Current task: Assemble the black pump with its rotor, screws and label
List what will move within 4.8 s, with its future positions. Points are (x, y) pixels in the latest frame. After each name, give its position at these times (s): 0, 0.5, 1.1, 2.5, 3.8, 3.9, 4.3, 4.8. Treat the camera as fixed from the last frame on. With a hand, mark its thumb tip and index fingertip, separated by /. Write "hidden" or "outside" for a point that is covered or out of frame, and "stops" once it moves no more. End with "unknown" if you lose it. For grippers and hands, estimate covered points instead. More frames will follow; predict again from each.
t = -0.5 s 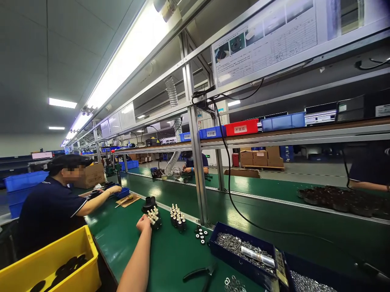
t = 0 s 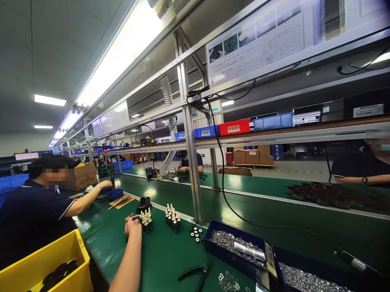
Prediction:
dark cylindrical rotor with white shaft: (175, 236) (240, 269) outside outside outside outside outside outside

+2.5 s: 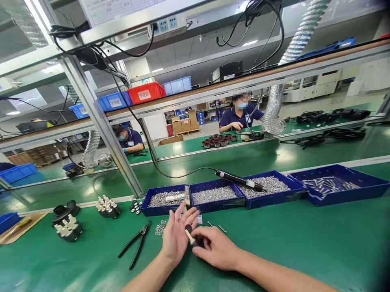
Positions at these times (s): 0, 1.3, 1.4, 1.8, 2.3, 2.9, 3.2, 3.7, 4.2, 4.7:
dark cylindrical rotor with white shaft: (193, 240) (201, 221) (201, 222) (199, 245) (201, 228) (202, 237) (198, 237) (200, 241) stops
small black round cap: (188, 230) hidden hidden hidden hidden hidden hidden (203, 224) (201, 226) (202, 229)
left hand: (170, 208)/(184, 203) (191, 226)/(191, 216) (179, 217)/(181, 214) (170, 224)/(173, 224) (193, 228)/(190, 229) (197, 233)/(196, 227) (206, 244)/(201, 239) (208, 247)/(197, 246) (205, 244)/(195, 244) (205, 248)/(193, 248)
right hand: (197, 254)/(192, 242) (200, 229)/(204, 221) (200, 231)/(204, 223) (205, 256)/(194, 236) (201, 236)/(197, 221) (201, 239)/(200, 238) (200, 233)/(201, 231) (201, 227)/(200, 228) (203, 231)/(197, 228) (204, 235)/(200, 234)

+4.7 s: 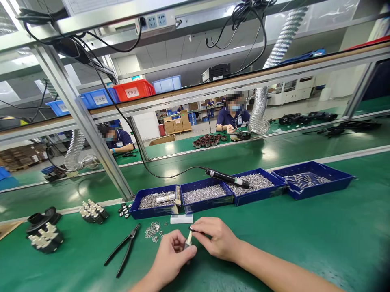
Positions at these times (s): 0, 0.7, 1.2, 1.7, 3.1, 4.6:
left hand: (195, 247)/(183, 249) (193, 251)/(181, 250) (194, 251)/(181, 251) (196, 252)/(183, 250) (197, 251)/(198, 252) (195, 247)/(190, 247)
right hand: (194, 234)/(190, 234) (192, 236)/(195, 244) (193, 237)/(193, 244) (192, 235)/(189, 233) (193, 236)/(192, 238) (191, 234)/(187, 233)

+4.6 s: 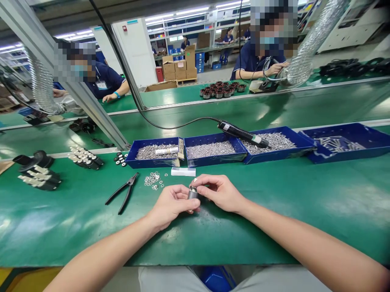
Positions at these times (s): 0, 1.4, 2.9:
left hand: (202, 203)/(193, 199) (196, 200)/(190, 186) (195, 206)/(197, 190)
right hand: (196, 189)/(192, 187) (193, 205)/(192, 180) (196, 222)/(198, 188)

